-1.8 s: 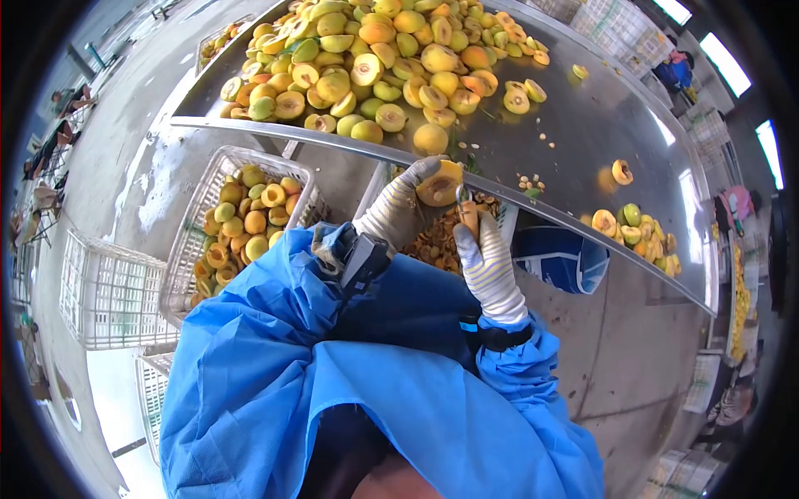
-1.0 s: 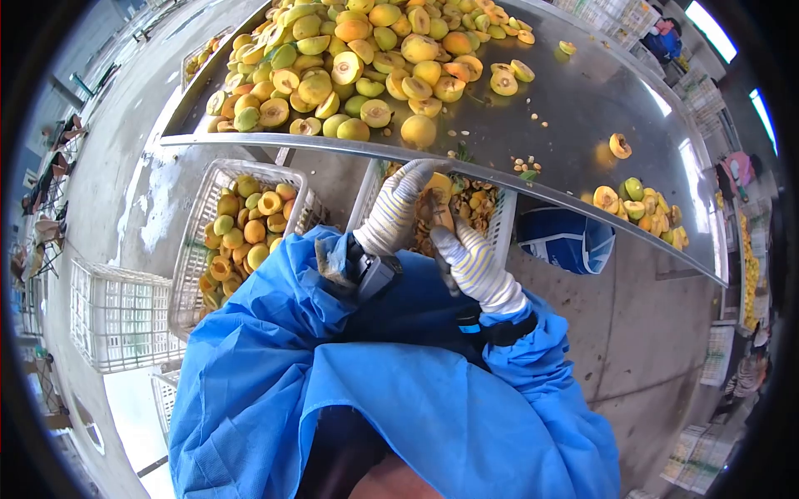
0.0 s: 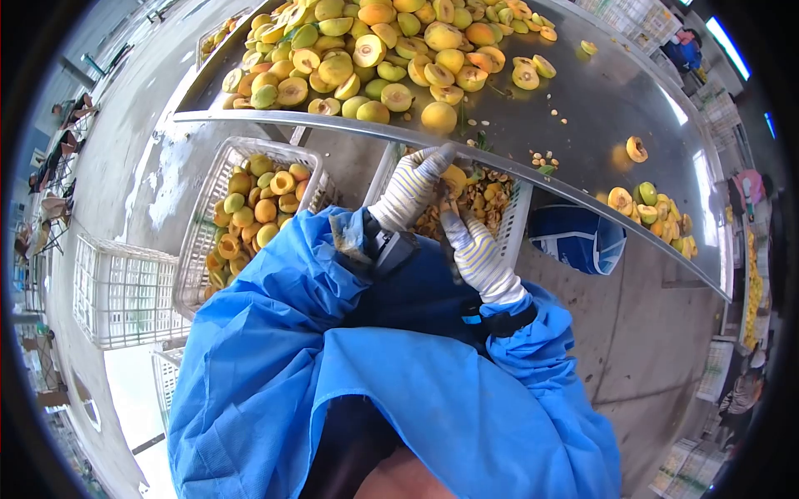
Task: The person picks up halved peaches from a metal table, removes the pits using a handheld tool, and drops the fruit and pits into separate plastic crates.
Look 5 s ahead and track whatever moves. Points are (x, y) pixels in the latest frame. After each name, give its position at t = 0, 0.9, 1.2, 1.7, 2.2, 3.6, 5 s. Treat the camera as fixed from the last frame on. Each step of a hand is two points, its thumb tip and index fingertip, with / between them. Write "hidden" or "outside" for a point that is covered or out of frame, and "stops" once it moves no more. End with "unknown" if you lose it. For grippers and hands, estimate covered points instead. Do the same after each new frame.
wooden-handled pitting tool: (451, 207) (469, 208) (471, 208) (501, 186) (511, 186) (472, 193) (448, 212)
yellow-orange peach half: (452, 180) (470, 171) (474, 175) (449, 154) hidden hidden hidden
yellow-orange peach half: hidden hidden hidden hidden hidden (453, 167) (453, 187)
left hand: (450, 149)/(464, 157) (464, 168)/(481, 144) (456, 158)/(483, 145) (448, 171)/(459, 136) (319, 180)/(331, 144) (439, 152)/(465, 140) (443, 151)/(462, 167)
right hand: (447, 215)/(446, 218) (485, 203)/(461, 227) (494, 202)/(467, 229) (492, 196)/(495, 200) (505, 197)/(499, 201) (466, 212)/(470, 207) (447, 220)/(438, 236)

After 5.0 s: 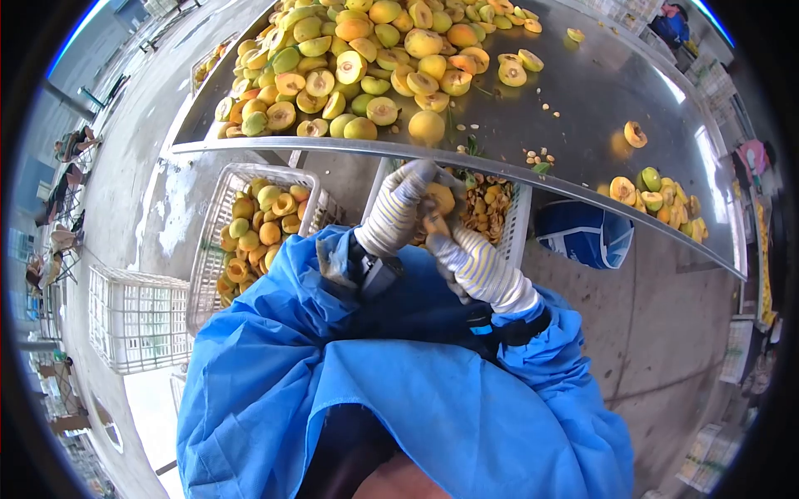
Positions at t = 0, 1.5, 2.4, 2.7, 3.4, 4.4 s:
wooden-handled pitting tool: (436, 225) (468, 219) (449, 205) (452, 210) (491, 177) (445, 214)
large yellow peach half: (351, 67) (342, 53) (433, 178) (439, 186) (452, 192) (436, 184)
left hand: (423, 163)/(447, 177) (359, 70)/(340, 49) (405, 147)/(434, 149) (419, 153)/(440, 158) (425, 170)/(458, 159) (417, 161)/(442, 157)
right hand: (434, 233)/(428, 249) (453, 234)/(479, 217) (445, 221)/(461, 211) (447, 223)/(465, 217) (476, 191)/(481, 183) (449, 217)/(436, 243)

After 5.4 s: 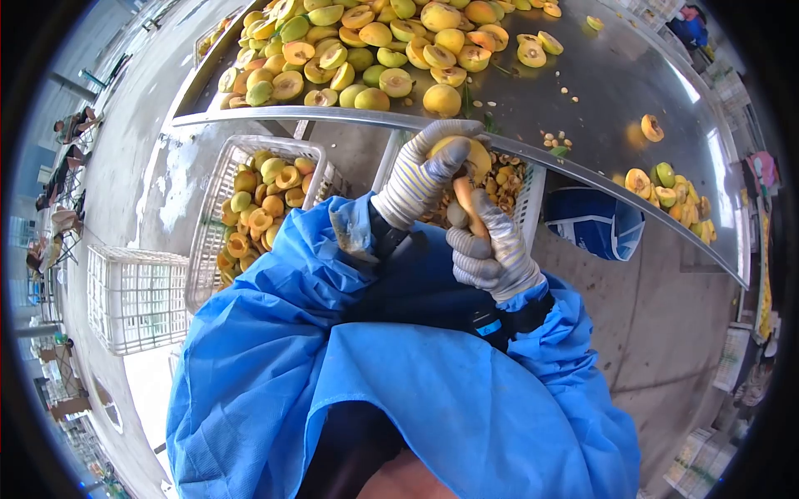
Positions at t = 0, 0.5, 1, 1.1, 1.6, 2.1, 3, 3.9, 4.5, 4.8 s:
wooden-handled pitting tool: (464, 195) (472, 197) (468, 197) (469, 195) (461, 193) (506, 198) (503, 189) (465, 182) (453, 179) (471, 179)
large yellow peach half: (464, 158) (466, 153) (471, 162) (471, 159) (472, 154) (369, 142) hidden hidden hidden hidden
orange peach half with red blush: hidden hidden hidden hidden hidden hidden (328, 40) (460, 158) (452, 156) (454, 156)
left hand: (462, 144)/(477, 132) (463, 153)/(479, 117) (460, 146)/(484, 131) (458, 141)/(484, 128) (433, 120)/(476, 121) (349, 123)/(367, 110) (341, 42)/(314, 36) (442, 131)/(464, 129) (436, 129)/(451, 132) (434, 123)/(460, 128)
right hand: (485, 191)/(460, 222) (494, 188)/(464, 219) (481, 193)/(458, 219) (489, 192)/(459, 217) (453, 205)/(458, 182) (499, 211)/(507, 173) (493, 205)/(503, 176) (458, 206)/(469, 164) (444, 204)/(450, 158) (458, 202)/(473, 179)

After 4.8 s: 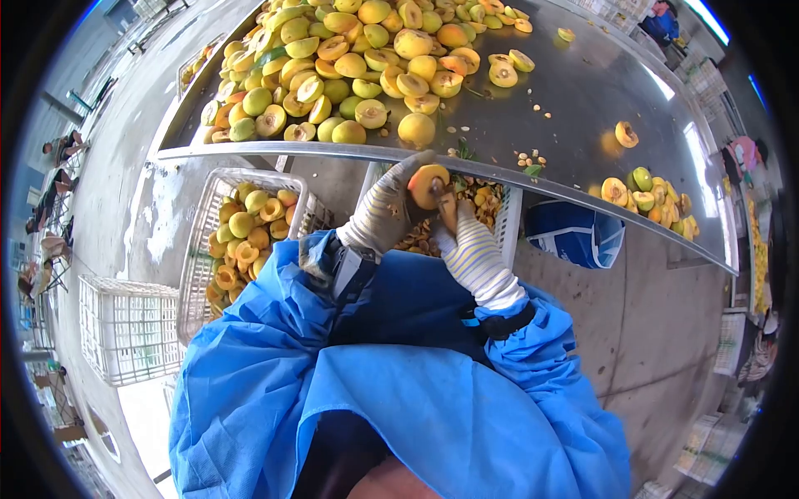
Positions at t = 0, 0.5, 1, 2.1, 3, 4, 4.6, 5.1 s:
wooden-handled pitting tool: (447, 206) (449, 205) (442, 213) (450, 211) (452, 214) (445, 217) (476, 199) (458, 202)
orange peach half with red blush: (428, 186) (438, 186) (431, 193) (440, 185) (446, 186) (437, 196) (426, 172) (428, 188)
left hand: (408, 156)/(434, 158) (423, 163)/(443, 160) (429, 160)/(443, 179) (447, 190)/(442, 167) (445, 190)/(446, 166) (422, 164)/(441, 172) (407, 158)/(426, 148) (402, 155)/(435, 152)
right hand: (435, 229)/(449, 205) (438, 223)/(457, 208) (436, 227)/(449, 219) (437, 231)/(446, 216) (447, 217)/(433, 234) (433, 231)/(432, 217) (458, 214)/(467, 210) (446, 222)/(457, 213)

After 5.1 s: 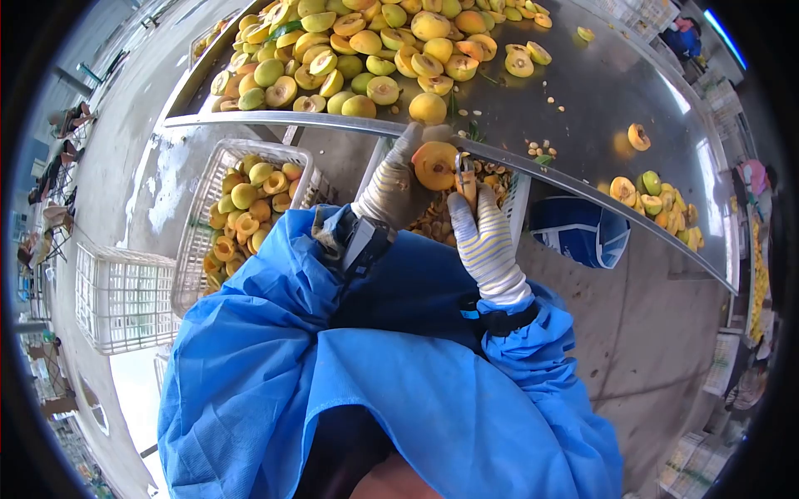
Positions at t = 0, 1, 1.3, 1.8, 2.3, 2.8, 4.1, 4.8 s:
wooden-handled pitting tool: (466, 182) (433, 193) (436, 191) (440, 195) (436, 202) (432, 198) (477, 181) (504, 168)
orange peach half with red blush: (436, 165) (430, 164) (434, 164) (437, 168) (437, 174) (435, 167) (416, 165) (333, 166)
left hand: (412, 129)/(445, 129) (422, 131)/(435, 144) (422, 128)/(437, 144) (432, 132)/(447, 152) (437, 141)/(448, 161) (434, 133)/(446, 150) (392, 120)/(431, 138) (332, 172)/(327, 157)
right hand: (451, 201)/(463, 193) (419, 206)/(428, 190) (422, 203)/(422, 201) (437, 200)/(430, 222) (437, 202)/(425, 223) (430, 202)/(422, 221) (469, 193)/(458, 203) (495, 175)/(485, 178)

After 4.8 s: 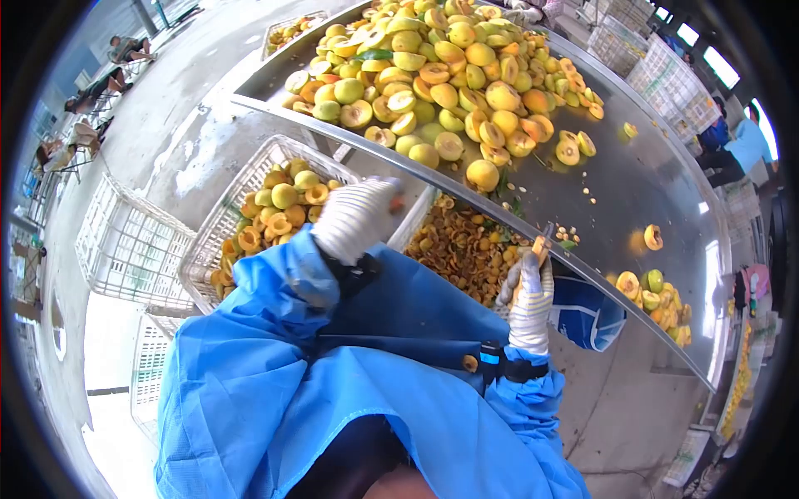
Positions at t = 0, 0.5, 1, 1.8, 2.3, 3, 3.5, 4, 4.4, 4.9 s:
wooden-handled pitting tool: (539, 248) (532, 247) (514, 250) (490, 254) (482, 257) (472, 260) (473, 255) (478, 256) (485, 252) (543, 216)
pale yellow-green peach half: (381, 137) (403, 142) (434, 151) (482, 230) (485, 229) (478, 231) (478, 229) (486, 235) (485, 230) hidden
left hand: (393, 209)/(391, 194) (382, 134)/(374, 128) (437, 143)/(441, 132) (487, 196)/(493, 199) (481, 200)/(493, 211) (482, 199)/(493, 220) (479, 193)/(500, 213) (491, 199)/(500, 218) (485, 186)/(503, 207) (440, 211)/(445, 202)
right hand: (531, 252)/(521, 252) (522, 253)/(514, 252) (507, 258)/(499, 256) (478, 264)/(496, 260) (468, 269)/(474, 251) (471, 263)/(455, 279) (483, 259)/(463, 277) (492, 258)/(468, 276) (506, 254)/(477, 269) (529, 229)/(543, 212)

